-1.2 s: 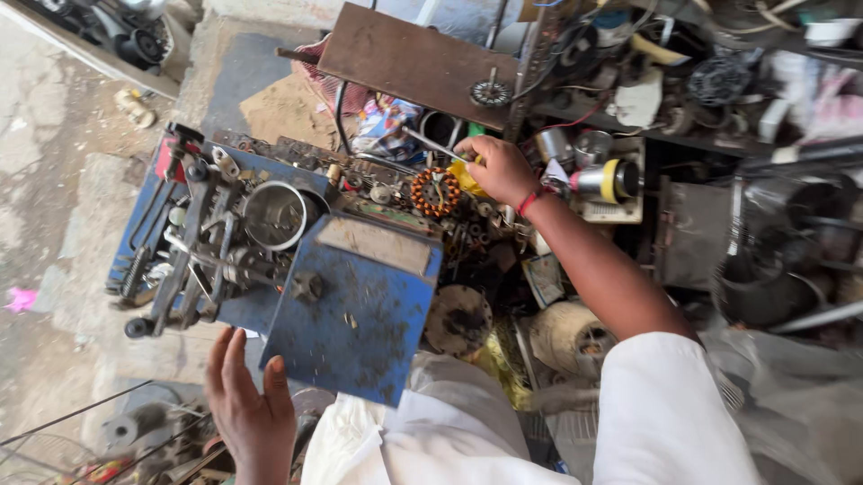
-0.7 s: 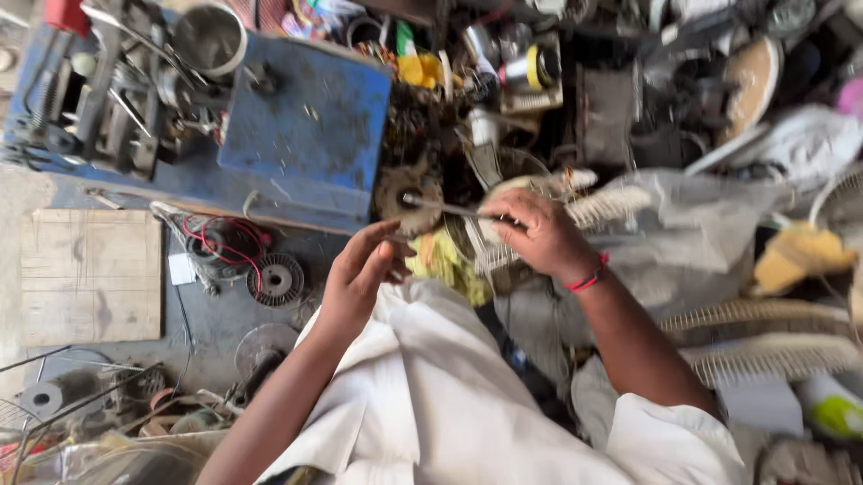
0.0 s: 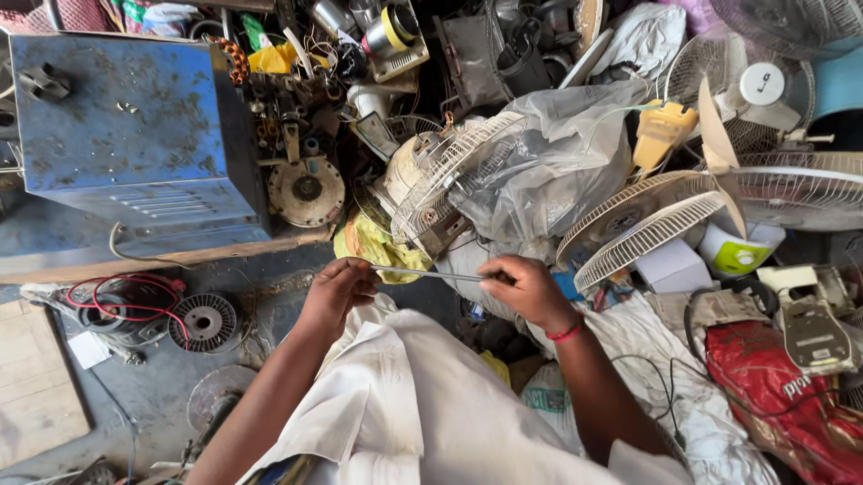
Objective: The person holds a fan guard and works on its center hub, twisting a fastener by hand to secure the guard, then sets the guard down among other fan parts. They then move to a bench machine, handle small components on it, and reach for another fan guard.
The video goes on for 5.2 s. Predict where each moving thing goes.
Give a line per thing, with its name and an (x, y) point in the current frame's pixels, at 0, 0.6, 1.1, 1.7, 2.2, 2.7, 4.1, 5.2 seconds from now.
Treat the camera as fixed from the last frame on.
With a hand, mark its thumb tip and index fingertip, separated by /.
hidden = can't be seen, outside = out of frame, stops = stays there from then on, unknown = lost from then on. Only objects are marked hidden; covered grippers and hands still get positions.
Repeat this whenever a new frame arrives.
thin metal rod: (429, 273) (498, 256) (516, 171) (488, 157) (483, 156) (480, 160) (501, 194) (271, 279)
left hand: (359, 265)/(368, 268) (432, 244)/(437, 251) (449, 198)/(428, 170) (445, 185)/(441, 160) (444, 185)/(441, 161) (444, 188)/(441, 163) (444, 227)/(426, 214) (179, 391)/(136, 369)
right hand: (484, 287)/(482, 275) (541, 267)/(539, 260) (537, 169)/(532, 161) (498, 149)/(497, 145) (495, 146)/(495, 142) (490, 151)/(491, 148) (519, 163)/(515, 167) (324, 258)/(316, 259)

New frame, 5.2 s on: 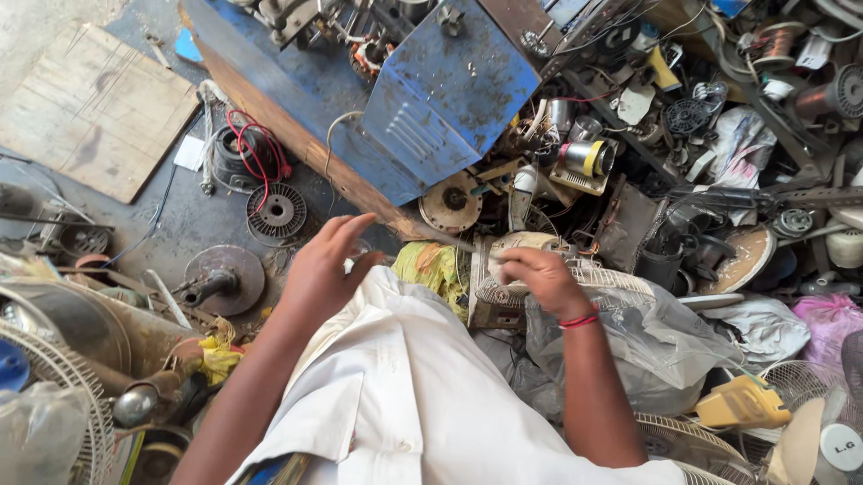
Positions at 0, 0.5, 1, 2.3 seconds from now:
thin metal rod: (458, 244) (607, 97) (557, 39) (441, 24)
left hand: (380, 259)/(373, 221) (329, 212)/(321, 192) (308, 231)/(298, 232) (311, 220)/(301, 230)
right hand: (508, 266)/(499, 261) (617, 139)/(607, 136) (565, 64)/(557, 61) (462, 28)/(458, 34)

